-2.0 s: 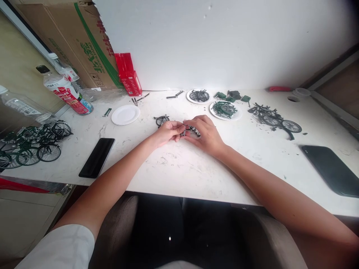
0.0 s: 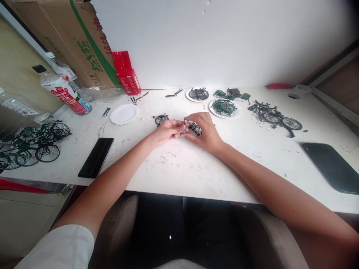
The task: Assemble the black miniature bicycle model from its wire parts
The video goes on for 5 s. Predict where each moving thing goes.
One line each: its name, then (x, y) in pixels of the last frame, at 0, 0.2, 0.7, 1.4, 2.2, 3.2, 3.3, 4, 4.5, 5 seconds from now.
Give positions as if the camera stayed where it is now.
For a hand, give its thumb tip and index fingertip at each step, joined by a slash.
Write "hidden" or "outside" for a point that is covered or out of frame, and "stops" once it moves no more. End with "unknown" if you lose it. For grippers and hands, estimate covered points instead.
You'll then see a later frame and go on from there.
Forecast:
small metal bicycle crank piece: (185, 127) (185, 127) (185, 127) (186, 127) (184, 128) (184, 129) (184, 128) (186, 122) (187, 123) (184, 119)
left hand: (187, 126)/(188, 126) (187, 125)/(189, 126) (186, 125)/(189, 126) (188, 127)/(188, 128) (187, 129)/(184, 130) (187, 130)/(185, 130) (188, 129)/(186, 129) (188, 125)/(187, 121) (185, 125)/(187, 123) (181, 121)/(182, 119)
right hand: (183, 138)/(184, 120) (183, 137)/(184, 119) (183, 137)/(184, 120) (182, 139)/(183, 120) (182, 140)/(180, 121) (181, 141)/(179, 120) (182, 140)/(181, 121) (185, 129)/(187, 117) (190, 122)/(189, 124) (200, 117)/(199, 119)

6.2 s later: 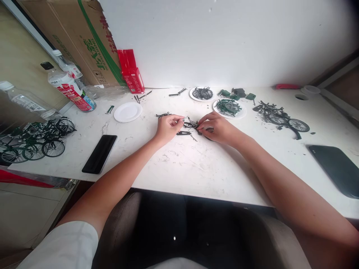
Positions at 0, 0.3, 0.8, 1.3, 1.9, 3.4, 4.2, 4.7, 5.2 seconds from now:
small metal bicycle crank piece: (187, 117) (187, 118) (187, 118) (187, 119) (188, 119) (194, 120) stops
left hand: (185, 121)/(185, 119) (185, 121)/(186, 120) (185, 121)/(186, 120) (186, 122)/(186, 120) (186, 123)/(187, 121) (192, 124)/(196, 123) (194, 126)/(196, 124) stops
right hand: (200, 131)/(197, 132) (199, 130)/(197, 132) (199, 131)/(197, 132) (197, 130)/(196, 132) (200, 122)/(198, 123) (195, 126)/(196, 124) (196, 126)/(196, 125) (195, 126)/(196, 124) (198, 125)/(197, 126)

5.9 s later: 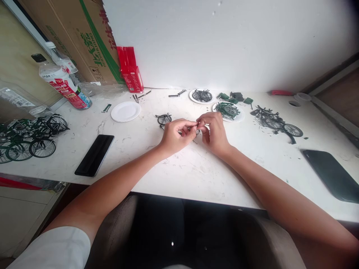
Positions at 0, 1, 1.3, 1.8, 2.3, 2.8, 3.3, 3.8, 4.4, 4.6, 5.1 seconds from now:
small metal bicycle crank piece: (197, 123) (198, 124) (198, 124) (200, 124) (200, 125) (199, 124) (192, 121) (187, 118) (186, 116) stops
thin mini screwdriver: hidden hidden (211, 126) (211, 126) (211, 126) (211, 126) (211, 126) (211, 126) (210, 125) (209, 123) (208, 114)
left hand: (198, 129)/(198, 126) (197, 128)/(198, 126) (197, 128)/(200, 126) (199, 128)/(201, 126) (200, 129)/(202, 128) (198, 128)/(200, 127) (190, 124)/(192, 122) (185, 120)/(186, 119) (182, 119)/(183, 119) stops
right hand: (201, 127)/(199, 128) (198, 129)/(200, 124) (198, 130)/(201, 123) (199, 130)/(201, 122) (200, 130)/(200, 122) (199, 129)/(198, 121) (198, 127)/(200, 125) (203, 126)/(203, 127) (211, 125)/(212, 127) (213, 123)/(213, 125) (210, 115)/(207, 116)

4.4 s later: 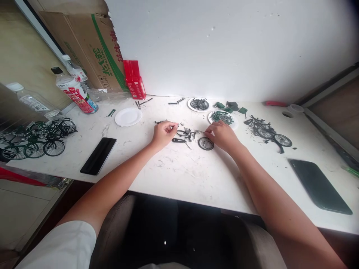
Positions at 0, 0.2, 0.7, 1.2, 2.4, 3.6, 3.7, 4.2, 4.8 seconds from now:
thin mini screwdriver: (204, 132) (203, 130) (200, 123) (203, 121) (198, 123) (194, 125) (193, 126) (190, 129) (190, 128)
right hand: (205, 133)/(206, 134) (207, 131)/(207, 132) (202, 125)/(200, 125) (205, 123)/(201, 124) (202, 127)/(201, 127) (198, 127)/(198, 126) (197, 129)/(196, 128) (194, 132)/(192, 130) (194, 131)/(192, 130)

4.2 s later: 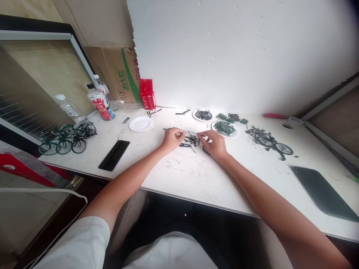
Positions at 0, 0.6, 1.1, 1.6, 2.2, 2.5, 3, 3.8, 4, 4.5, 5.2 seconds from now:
small metal bicycle crank piece: (188, 132) (186, 132) (187, 133) (188, 133) (188, 134) (188, 134) (187, 134) (188, 134) (187, 135) (189, 135) (187, 153)
thin mini screwdriver: (195, 134) (195, 133) (192, 137) (193, 138) (193, 139) (192, 139) (192, 140) (192, 140) (191, 139) (193, 139) (190, 158)
left hand: (185, 134)/(186, 132) (184, 134)/(185, 132) (185, 134)/(186, 133) (185, 135)/(187, 134) (186, 136)/(187, 135) (186, 136)/(187, 135) (185, 136)/(187, 135) (185, 136)/(186, 136) (185, 136)/(187, 136) (186, 138)/(188, 137) (184, 157)/(188, 155)
right hand: (199, 136)/(197, 135) (199, 136)/(197, 136) (194, 140)/(192, 140) (194, 140)/(192, 140) (194, 141)/(191, 140) (194, 141)/(191, 140) (194, 141)/(191, 140) (194, 142)/(190, 141) (193, 142)/(190, 139) (194, 143)/(190, 139) (193, 162)/(191, 163)

